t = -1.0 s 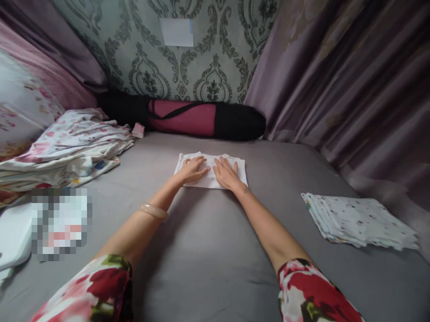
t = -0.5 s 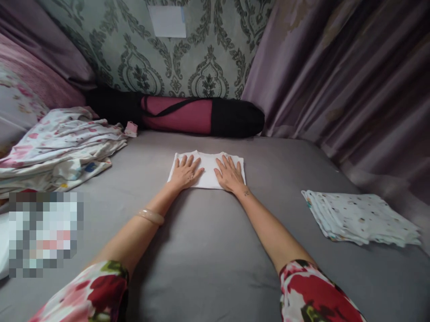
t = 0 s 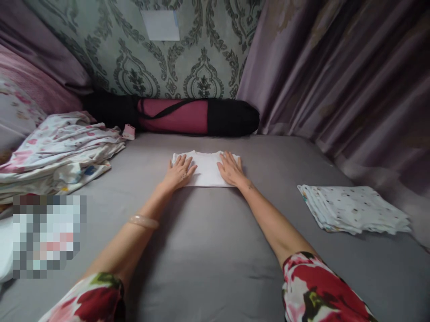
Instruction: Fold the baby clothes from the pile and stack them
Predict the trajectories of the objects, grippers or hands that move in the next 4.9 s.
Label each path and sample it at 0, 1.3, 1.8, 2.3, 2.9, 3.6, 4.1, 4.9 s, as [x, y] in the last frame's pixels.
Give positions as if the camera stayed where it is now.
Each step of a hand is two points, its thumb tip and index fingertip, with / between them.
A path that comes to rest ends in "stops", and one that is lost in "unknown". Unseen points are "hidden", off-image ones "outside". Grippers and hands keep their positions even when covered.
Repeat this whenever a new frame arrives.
left hand: [195, 167]/[192, 158] [174, 163]/[177, 159] [172, 162]/[176, 159] [170, 162]/[174, 159] [169, 162]/[173, 158] [167, 163]/[169, 157] [166, 164]/[169, 157] [156, 156]/[164, 158]
right hand: [218, 164]/[218, 156] [219, 163]/[223, 154] [209, 163]/[212, 155] [201, 162]/[206, 155] [194, 162]/[200, 154] [187, 165]/[191, 156] [183, 166]/[186, 157] [164, 164]/[169, 155]

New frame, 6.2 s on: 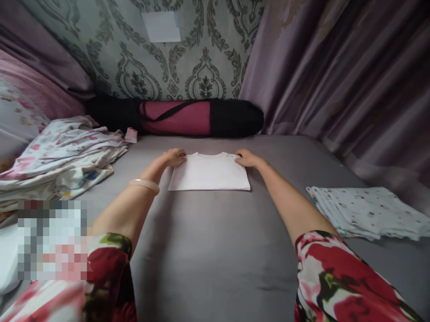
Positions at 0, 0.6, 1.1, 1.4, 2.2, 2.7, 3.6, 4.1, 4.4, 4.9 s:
plain white baby shirt: [210, 172] [215, 161] [220, 208] [218, 217] [218, 198] [217, 201] stops
left hand: [185, 160]/[186, 158] [180, 146]/[178, 144] [175, 219]/[185, 216] [165, 215]/[176, 210] [172, 193]/[178, 193] [176, 210]/[186, 205] [205, 190]/[203, 179] [182, 191]/[183, 181] stops
right hand: [237, 160]/[233, 157] [252, 152]/[249, 149] [265, 216]/[258, 218] [272, 226]/[261, 227] [265, 198]/[258, 198] [257, 204]/[247, 197] [231, 186]/[238, 175] [235, 187]/[240, 176] [235, 188]/[241, 177] [218, 192]/[223, 180]

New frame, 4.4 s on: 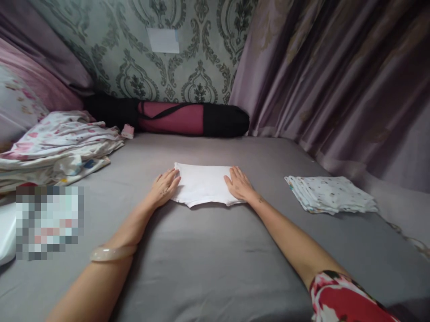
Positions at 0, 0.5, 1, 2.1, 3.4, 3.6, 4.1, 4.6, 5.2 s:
left hand: [179, 179]/[179, 172] [179, 179]/[180, 173] [178, 180]/[178, 172] [172, 176]/[174, 170] [154, 165]/[161, 166] [155, 165]/[162, 166] [195, 175]/[196, 168] [191, 176]/[189, 168] [208, 189]/[206, 176]
right hand: [226, 177]/[231, 169] [210, 179]/[215, 171] [205, 176]/[210, 168] [183, 180]/[191, 170] [163, 176]/[172, 167] [168, 168]/[174, 164] [200, 175]/[203, 167] [217, 171]/[221, 165] [211, 184]/[212, 172]

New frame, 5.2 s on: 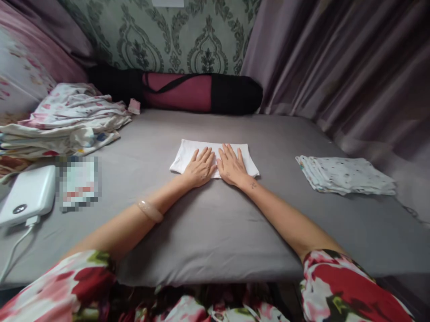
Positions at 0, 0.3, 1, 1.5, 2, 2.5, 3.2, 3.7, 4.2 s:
plain white baby shirt: [214, 159] [214, 159] [214, 160] [213, 161] [243, 154] [366, 163] [351, 168] [342, 170] [339, 171]
right hand: [219, 160]/[219, 149] [221, 160]/[221, 151] [256, 154]/[251, 152] [243, 160]/[241, 158] [279, 155]/[276, 151] unknown

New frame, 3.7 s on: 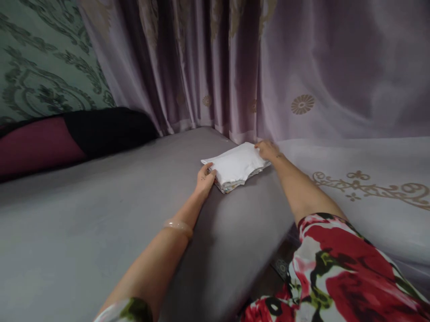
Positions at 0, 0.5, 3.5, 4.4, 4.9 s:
plain white baby shirt: [235, 163] [233, 165] [198, 177] stops
right hand: [260, 149]/[254, 147] [247, 149]/[246, 146] [179, 202]/[172, 192] outside [31, 140]/[58, 157]

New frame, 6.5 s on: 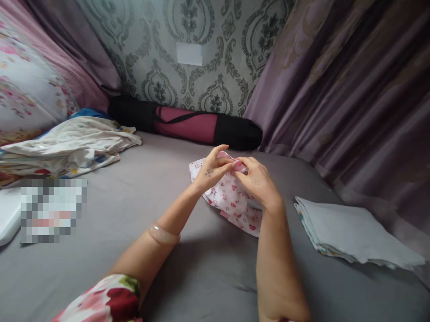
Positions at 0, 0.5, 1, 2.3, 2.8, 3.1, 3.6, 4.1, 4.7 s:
pink heart-print baby top: [227, 193] [230, 191] [233, 191] [230, 134] [220, 129] [221, 144] [213, 151] [219, 150] [228, 135]
left hand: [237, 164]/[230, 148] [200, 163]/[208, 151] [213, 159]/[215, 161] [195, 76]/[193, 84] [202, 85]/[197, 91] [198, 81]/[194, 87] [196, 87]/[194, 93] [198, 88]/[194, 95] [200, 76]/[196, 83]
right hand: [235, 170]/[232, 161] [238, 167]/[235, 168] [249, 165]/[246, 163] [267, 91]/[269, 97] unknown

